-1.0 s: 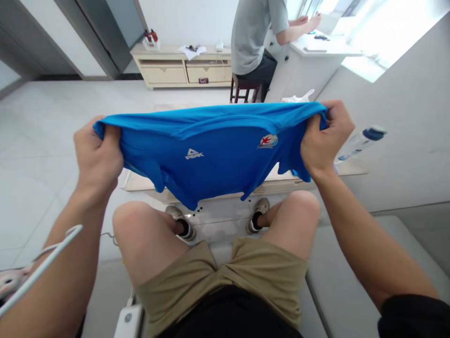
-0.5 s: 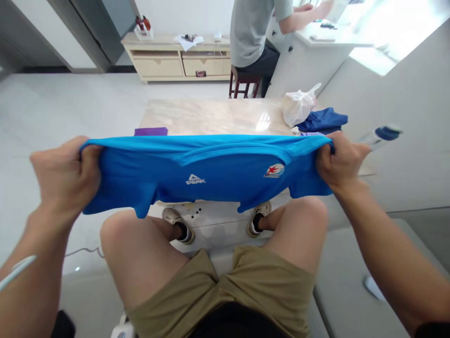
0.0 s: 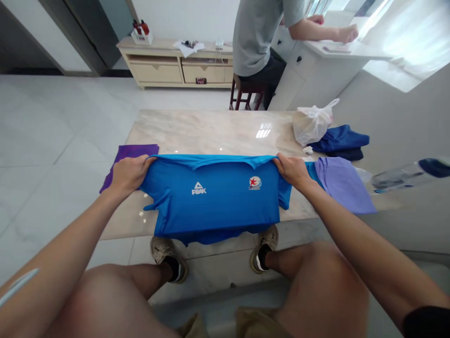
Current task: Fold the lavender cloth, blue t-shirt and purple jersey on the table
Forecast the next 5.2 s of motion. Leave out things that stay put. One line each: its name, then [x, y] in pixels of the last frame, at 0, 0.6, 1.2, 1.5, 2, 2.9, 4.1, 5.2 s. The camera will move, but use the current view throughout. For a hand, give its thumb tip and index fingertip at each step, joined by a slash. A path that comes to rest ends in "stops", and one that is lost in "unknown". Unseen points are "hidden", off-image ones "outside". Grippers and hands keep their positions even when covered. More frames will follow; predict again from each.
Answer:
blue PEAK t-shirt: [217, 199] [216, 188] [217, 188] [217, 184] [217, 184] [222, 187] stops
left hand: [155, 159]/[146, 169] [179, 147]/[178, 144] [202, 146]/[198, 138] [175, 155]/[166, 143] [196, 201]/[194, 185] [155, 176]/[144, 178] [153, 167]/[150, 165] [206, 197]/[201, 180]
right hand: [272, 159]/[276, 164] [243, 142]/[241, 137] [231, 147]/[232, 138] [272, 149]/[271, 144] [246, 186]/[244, 175] [247, 183]/[251, 185] [244, 184]/[248, 186] [278, 163]/[289, 163]

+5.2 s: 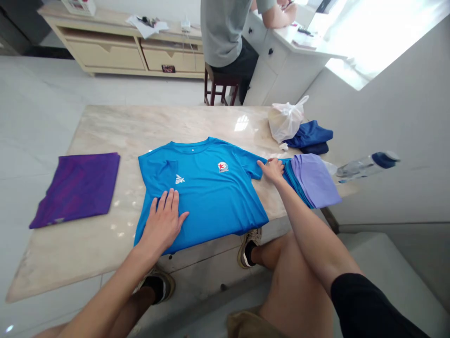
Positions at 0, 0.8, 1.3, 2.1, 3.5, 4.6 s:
blue PEAK t-shirt: [202, 193] [199, 193] [204, 193] [204, 197] [204, 211] [198, 196]
left hand: [186, 211]/[178, 191] [189, 203]/[185, 192] [177, 206]/[177, 194] [159, 210]/[151, 210] [159, 200]/[158, 196] [136, 183]/[143, 181]
right hand: [258, 162]/[268, 162] [235, 147]/[236, 148] [233, 178]/[234, 178] [238, 180]/[239, 180] [233, 184]/[233, 180] [244, 164]/[238, 163]

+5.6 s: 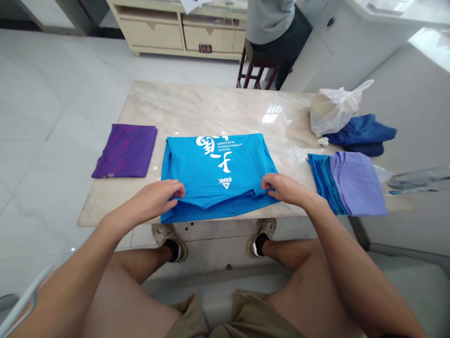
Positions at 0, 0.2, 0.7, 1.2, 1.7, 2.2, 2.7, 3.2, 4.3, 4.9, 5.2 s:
blue PEAK t-shirt: [218, 176] [217, 177] [220, 177] [223, 184] [223, 184] [222, 187] [214, 187] [210, 184] [188, 194] stops
left hand: [174, 198]/[179, 199] [173, 203]/[179, 203] [187, 194]/[169, 204] [179, 201]/[161, 209] [173, 179]/[170, 182] [196, 168]/[197, 169] [271, 208]/[263, 200] [260, 184]/[256, 187] [180, 205]/[180, 203] [169, 210]/[171, 212] [165, 215]/[166, 216]
right hand: [272, 191]/[266, 192] [270, 196]/[265, 198] [270, 175]/[275, 178] [274, 197]/[284, 201] [270, 187]/[274, 191] [270, 169]/[277, 170] [265, 174]/[271, 178] [260, 165]/[256, 165] [193, 163]/[196, 157] [177, 161]/[183, 160] [167, 159]/[184, 161]

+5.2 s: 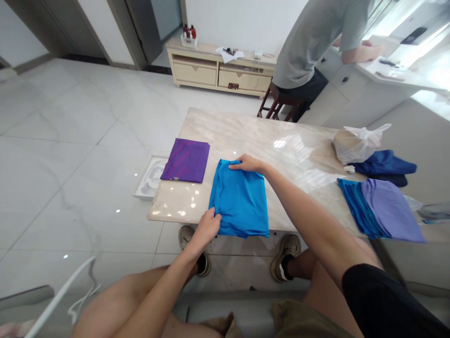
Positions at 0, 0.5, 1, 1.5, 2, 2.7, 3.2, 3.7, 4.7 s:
blue PEAK t-shirt: [240, 199] [237, 197] [238, 197] [238, 198] [235, 200] [239, 202] [257, 175] [264, 171] [265, 183]
left hand: [220, 216]/[221, 217] [211, 213]/[211, 221] [211, 203]/[205, 211] [239, 191]/[240, 176] [212, 181]/[208, 180] [236, 188]/[225, 194] [247, 164]/[235, 173] [253, 160]/[240, 163] [240, 152]/[232, 164]
right hand: [225, 168]/[236, 171] [223, 157]/[223, 158] [257, 159]/[255, 160] [251, 193]/[249, 180] [266, 183]/[261, 182] [251, 189]/[261, 199] [283, 165]/[279, 174] [290, 163]/[285, 168] [295, 161]/[296, 170]

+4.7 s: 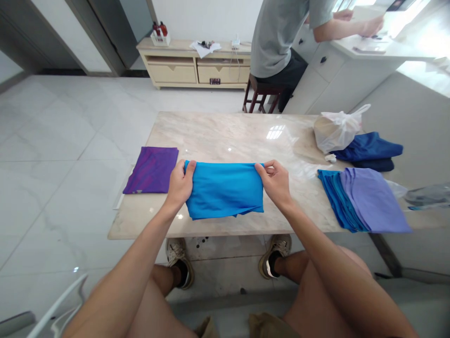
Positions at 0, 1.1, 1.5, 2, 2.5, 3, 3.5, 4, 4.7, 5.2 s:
blue PEAK t-shirt: [225, 190] [225, 199] [225, 198] [226, 197] [227, 194] [227, 194] [226, 195] [224, 195] [225, 199] [224, 202]
left hand: [195, 159]/[189, 172] [209, 213]/[209, 216] [204, 213]/[204, 216] [236, 220]/[234, 214] [231, 214]/[230, 212] [211, 213]/[210, 217] [207, 221]/[208, 227] [223, 192]/[224, 182] [215, 194]/[207, 192] [184, 190]/[177, 201]
right hand: [254, 163]/[261, 171] [253, 218]/[255, 218] [253, 216]/[252, 214] [258, 213]/[259, 216] [259, 215]/[260, 220] [233, 219]/[234, 217] [237, 213]/[235, 218] [234, 194]/[227, 191] [243, 186]/[244, 173] [230, 188]/[235, 196]

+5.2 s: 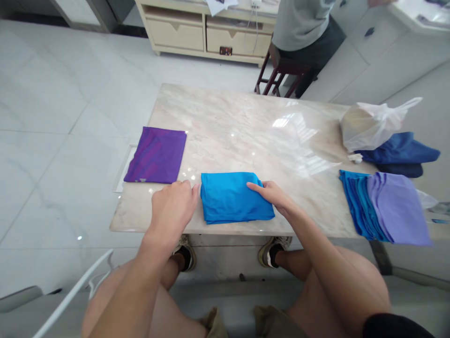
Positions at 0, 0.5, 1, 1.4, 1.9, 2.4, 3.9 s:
blue PEAK t-shirt: [234, 196] [228, 200] [244, 210] outside outside [412, 212] [412, 212]
purple jersey: [157, 155] [157, 155] [157, 155] [157, 155] [157, 155] [157, 155] [185, 176]
left hand: [196, 185]/[186, 195] [176, 177]/[171, 188] [206, 183]/[200, 183] [246, 190]/[232, 186] [254, 184]/[238, 185] [246, 187]/[232, 186] [108, 198]/[112, 198]
right hand: [244, 183]/[249, 192] [239, 186]/[237, 183] [260, 203]/[257, 197] outside outside [447, 271]/[443, 270] [216, 188]/[211, 193]

